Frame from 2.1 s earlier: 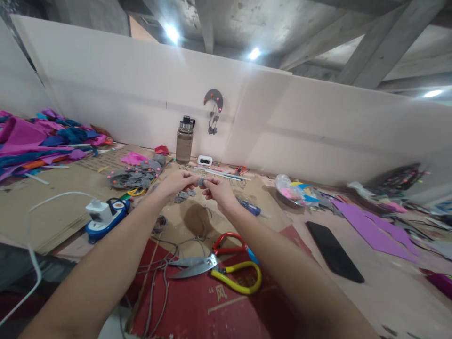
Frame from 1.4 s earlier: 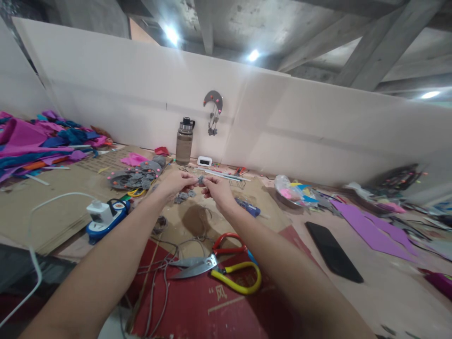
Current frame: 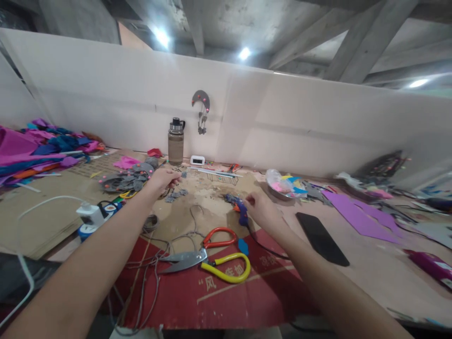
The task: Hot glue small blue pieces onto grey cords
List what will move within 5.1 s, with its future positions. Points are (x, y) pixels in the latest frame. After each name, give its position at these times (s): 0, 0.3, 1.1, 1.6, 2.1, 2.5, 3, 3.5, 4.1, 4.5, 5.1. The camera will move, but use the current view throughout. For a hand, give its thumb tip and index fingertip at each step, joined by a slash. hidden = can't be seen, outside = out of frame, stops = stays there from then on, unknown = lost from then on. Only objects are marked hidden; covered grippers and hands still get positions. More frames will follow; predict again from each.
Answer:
blue hot glue gun: (239, 205) (240, 202) (241, 185) (217, 177) (215, 181) (214, 181) stops
small grey felt piece: (184, 174) (185, 170) (184, 171) (178, 167) (181, 172) (188, 177) stops
left hand: (184, 174)/(180, 179) (187, 172)/(182, 176) (183, 172)/(180, 176) (177, 167)/(174, 171) (180, 172)/(177, 175) (187, 177)/(183, 180) stops
right hand: (244, 200)/(245, 204) (237, 209)/(244, 212) (241, 196)/(240, 197) (215, 190)/(215, 183) (213, 194)/(212, 188) (212, 195)/(210, 188) (211, 196)/(209, 191) (211, 196)/(209, 190) (210, 196)/(209, 188) stops

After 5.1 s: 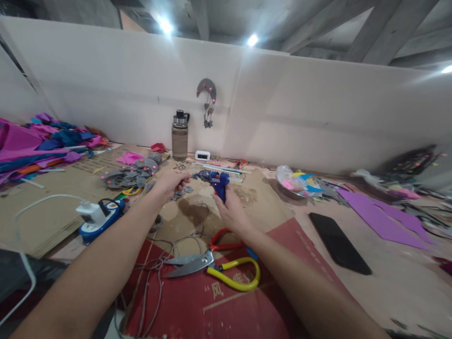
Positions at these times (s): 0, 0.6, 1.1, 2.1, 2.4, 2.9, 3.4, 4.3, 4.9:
blue hot glue gun: (218, 181) (217, 181) (219, 180) (232, 195) stops
small grey felt piece: (195, 176) (194, 175) (189, 171) (182, 166) (182, 171) (182, 176) (183, 181) (178, 176) (181, 179)
left hand: (194, 174)/(189, 180) (193, 174)/(188, 178) (186, 171)/(183, 174) (178, 164)/(175, 168) unknown
right hand: (216, 195)/(216, 183) (216, 195)/(215, 183) (218, 195)/(217, 186) (189, 191)/(190, 187) (190, 190)/(190, 189) (198, 179)/(197, 179) (194, 182)/(191, 182) (192, 188)/(190, 189) (190, 190)/(189, 190)

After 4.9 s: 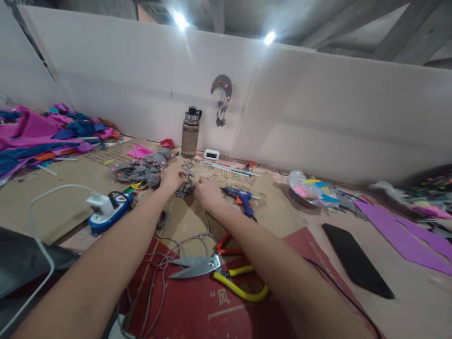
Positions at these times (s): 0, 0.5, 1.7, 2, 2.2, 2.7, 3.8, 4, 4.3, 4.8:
blue hot glue gun: (242, 197) (242, 197) (242, 197) (242, 197) (242, 197) (242, 197) (239, 187) (233, 175) (218, 176) (211, 177)
right hand: (197, 188)/(197, 188) (197, 191)/(193, 186) (196, 193)/(193, 187) (196, 193)/(194, 187) (197, 192)/(193, 182) (197, 191)/(192, 179) (243, 193)/(245, 201) (234, 187)/(234, 187) (220, 186)/(220, 181) (214, 186)/(214, 183)

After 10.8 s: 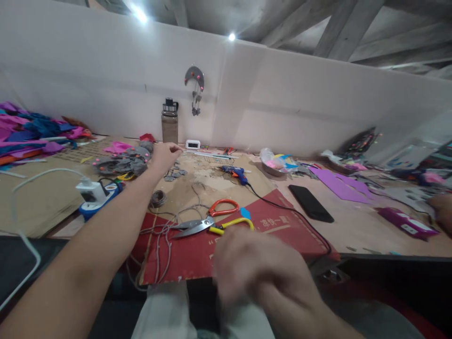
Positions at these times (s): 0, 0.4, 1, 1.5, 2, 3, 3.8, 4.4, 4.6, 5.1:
red and yellow scissors: (210, 223) (208, 222) (240, 173) (269, 176) (272, 183) stops
small blue piece: (245, 213) (245, 213) (245, 213) (245, 213) (242, 209) (221, 174) (221, 183) (222, 190) stops
left hand: (179, 151)/(180, 150) (188, 155)/(189, 154) (191, 158)/(191, 159) (186, 154)/(185, 155) (193, 154)/(192, 155) (222, 170)/(218, 173) (220, 194)/(223, 196) (227, 177)/(224, 179) (229, 176)/(225, 178) (232, 175)/(226, 181)
right hand: (238, 253)/(221, 255) (230, 225)/(215, 214) (252, 197)/(250, 173) (271, 184)/(280, 179) (245, 209)/(243, 204) (224, 167)/(224, 171) (224, 174)/(226, 177) (224, 174)/(224, 175) stops

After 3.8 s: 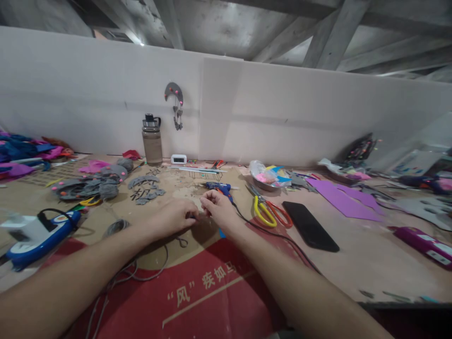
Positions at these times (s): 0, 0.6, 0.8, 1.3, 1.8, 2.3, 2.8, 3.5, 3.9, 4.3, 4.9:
left hand: (196, 222)/(201, 224) (201, 203)/(199, 204) (203, 202)/(199, 203) (205, 201)/(199, 209) (195, 189)/(199, 196) (202, 201)/(199, 204) (203, 205)/(198, 205) (198, 191)/(197, 202) (202, 198)/(203, 198) (204, 198)/(199, 209) (200, 198)/(198, 205)
right hand: (201, 198)/(204, 201) (199, 198)/(201, 199) (199, 197)/(200, 198) (200, 199)/(197, 198) (202, 195)/(196, 198) (200, 198)/(197, 198) (198, 204)/(193, 199) (206, 191)/(200, 192) (204, 194)/(199, 195) (208, 189)/(200, 190) (203, 197)/(199, 196)

